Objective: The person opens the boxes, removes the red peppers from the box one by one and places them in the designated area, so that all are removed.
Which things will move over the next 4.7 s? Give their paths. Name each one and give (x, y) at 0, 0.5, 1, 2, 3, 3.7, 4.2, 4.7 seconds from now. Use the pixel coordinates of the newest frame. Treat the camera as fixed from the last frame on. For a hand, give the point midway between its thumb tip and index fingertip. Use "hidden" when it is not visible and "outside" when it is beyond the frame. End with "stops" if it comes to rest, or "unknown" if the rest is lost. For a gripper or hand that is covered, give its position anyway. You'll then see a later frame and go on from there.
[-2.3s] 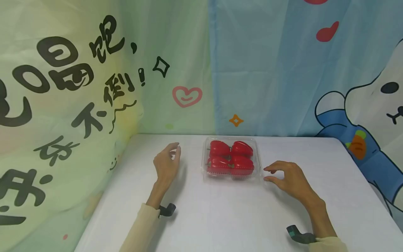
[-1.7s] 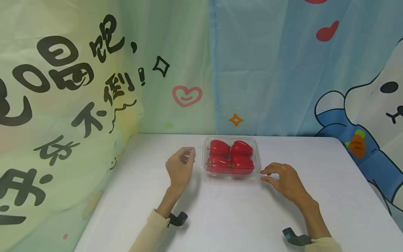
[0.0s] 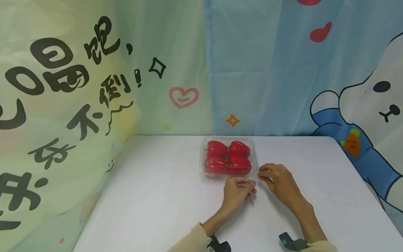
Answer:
left hand: (258, 181) (260, 178) (262, 177) (262, 176) (261, 175) (261, 176) (264, 179) (264, 187)
right hand: (263, 175) (263, 174) (263, 173) (265, 172) (261, 161) (265, 138) (268, 127) (267, 121)

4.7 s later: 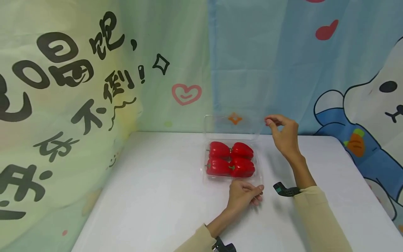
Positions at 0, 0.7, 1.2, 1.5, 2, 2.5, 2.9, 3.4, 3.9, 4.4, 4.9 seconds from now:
clear plastic clamshell box: (232, 153) (232, 154) (232, 153) (232, 153) (231, 155) (231, 159) (230, 163) (231, 167) (231, 171) stops
left hand: (265, 185) (210, 163) (205, 166) (207, 168) (207, 171) (206, 176) (204, 182) (204, 186) (204, 189) stops
right hand: (270, 120) (268, 120) (268, 121) (268, 121) (266, 122) (264, 123) (262, 125) (262, 129) (261, 136) (260, 139) (259, 142)

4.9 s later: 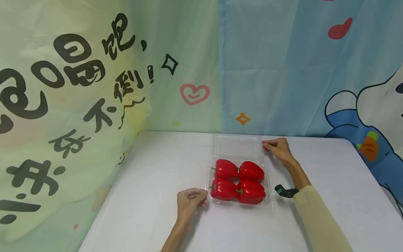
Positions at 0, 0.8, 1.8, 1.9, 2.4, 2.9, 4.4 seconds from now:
left hand: (211, 190) (210, 189) (212, 158) (214, 157) stops
right hand: (267, 143) (270, 144) (263, 166) (263, 169) (262, 177) (259, 183) (254, 188)

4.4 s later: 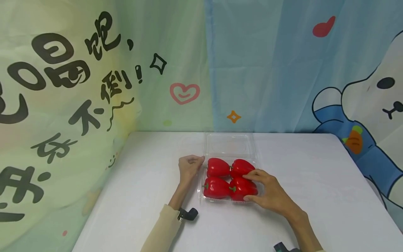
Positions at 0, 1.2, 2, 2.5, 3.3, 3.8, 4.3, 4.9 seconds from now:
right hand: (246, 186) (245, 185) (245, 185) (246, 184) (246, 185) (248, 184) (250, 181) (253, 179)

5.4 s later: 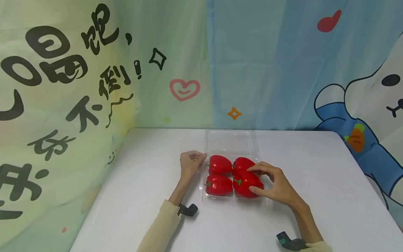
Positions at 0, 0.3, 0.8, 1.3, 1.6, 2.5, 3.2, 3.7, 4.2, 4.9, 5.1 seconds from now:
red bell pepper: (248, 185) (249, 184) (251, 182) (254, 180) (254, 180) (257, 177) (259, 173) (262, 171) (266, 168) stops
right hand: (252, 177) (253, 178) (255, 176) (257, 175) (257, 174) (261, 171) (263, 168) (267, 166) (270, 165) stops

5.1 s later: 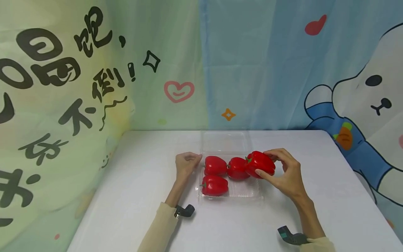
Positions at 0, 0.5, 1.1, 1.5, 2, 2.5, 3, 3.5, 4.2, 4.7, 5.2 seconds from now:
red bell pepper: (260, 165) (262, 162) (269, 157) (273, 156) (275, 155) (277, 155) (277, 155) (278, 155) (277, 153) stops
right hand: (265, 161) (267, 158) (275, 152) (279, 150) (281, 150) (283, 149) (284, 149) (284, 149) (284, 148) stops

